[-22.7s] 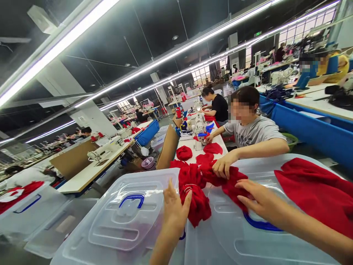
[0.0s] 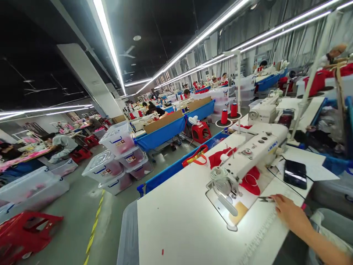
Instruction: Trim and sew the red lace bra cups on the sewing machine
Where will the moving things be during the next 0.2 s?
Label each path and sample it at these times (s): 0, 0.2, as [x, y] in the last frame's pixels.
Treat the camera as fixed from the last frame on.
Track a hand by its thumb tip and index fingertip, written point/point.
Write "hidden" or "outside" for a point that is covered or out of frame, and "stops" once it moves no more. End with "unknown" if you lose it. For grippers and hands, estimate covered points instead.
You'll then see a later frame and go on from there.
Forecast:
right hand: [278, 204]/[270, 198] [284, 210]/[275, 207]

